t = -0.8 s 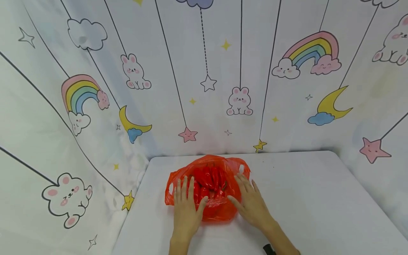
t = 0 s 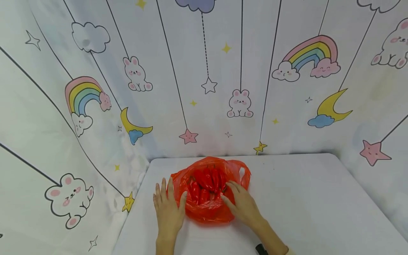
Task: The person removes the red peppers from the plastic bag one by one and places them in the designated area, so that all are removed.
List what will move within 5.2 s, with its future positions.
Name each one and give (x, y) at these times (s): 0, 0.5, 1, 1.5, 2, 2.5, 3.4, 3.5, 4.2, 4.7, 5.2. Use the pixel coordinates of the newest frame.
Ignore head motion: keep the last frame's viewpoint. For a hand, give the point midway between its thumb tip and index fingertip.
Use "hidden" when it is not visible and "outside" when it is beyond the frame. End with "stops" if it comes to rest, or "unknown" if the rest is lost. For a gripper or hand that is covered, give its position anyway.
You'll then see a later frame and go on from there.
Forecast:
red chili pepper: (219, 195) (219, 195) (219, 195) (219, 195) (218, 195) (221, 194) (231, 181) (233, 180) (244, 179) (255, 179) (261, 181)
left hand: (179, 187) (168, 189) (167, 191) (175, 192) stops
right hand: (225, 192) (223, 196) (224, 199) (222, 201) (220, 202) (222, 198) (233, 178) (234, 177) (248, 170) (259, 170) (265, 173)

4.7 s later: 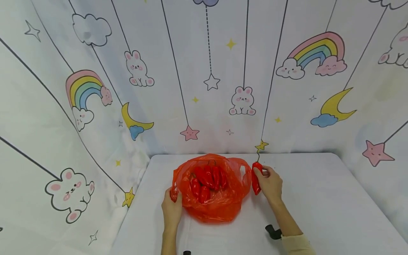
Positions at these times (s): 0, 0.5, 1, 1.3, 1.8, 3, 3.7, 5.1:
red chili pepper: (256, 178) (262, 179) (266, 181) (267, 183) (267, 183) (271, 183) stops
right hand: (260, 168) (266, 172) (270, 175) (271, 177) (272, 178) (274, 176) (270, 164) (221, 183)

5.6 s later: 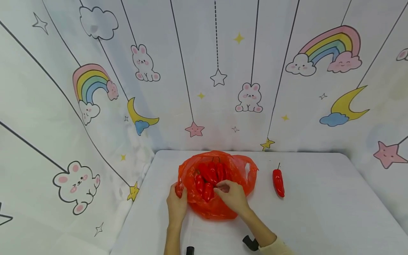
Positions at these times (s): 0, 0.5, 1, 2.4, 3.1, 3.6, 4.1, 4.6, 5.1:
red chili pepper: (208, 192) (208, 192) (209, 192) (211, 192) (213, 185) (218, 179) (227, 176) (237, 171) (248, 169)
right hand: (217, 189) (213, 196) (210, 200) (213, 198) (216, 192) (222, 187) (230, 181) (241, 177) (251, 174)

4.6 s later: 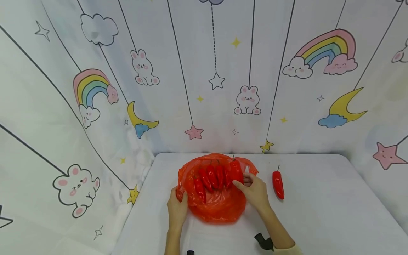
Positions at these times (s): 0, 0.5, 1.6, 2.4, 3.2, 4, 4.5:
red chili pepper: (236, 173) (247, 171) (264, 176) (268, 180) (278, 182) stops
right hand: (240, 179) (250, 176) (268, 179) (273, 187) (282, 189) (283, 185) (277, 180)

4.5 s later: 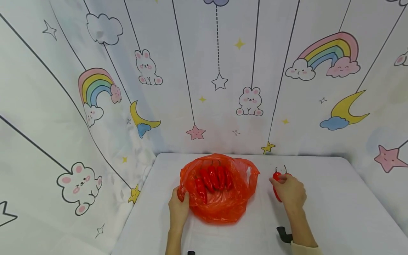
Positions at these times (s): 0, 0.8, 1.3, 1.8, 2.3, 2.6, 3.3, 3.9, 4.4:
right hand: (278, 181) (255, 171) (236, 171) (217, 181) (209, 192) (206, 194) (204, 196) stops

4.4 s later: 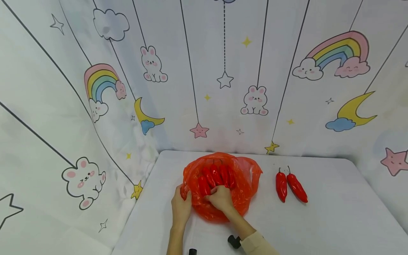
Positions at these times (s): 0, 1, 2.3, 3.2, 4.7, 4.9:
red chili pepper: (205, 187) (216, 182) (236, 176) (262, 174) (278, 188) (279, 188)
right hand: (208, 197) (219, 193) (240, 185) (264, 182) (285, 198) (286, 199)

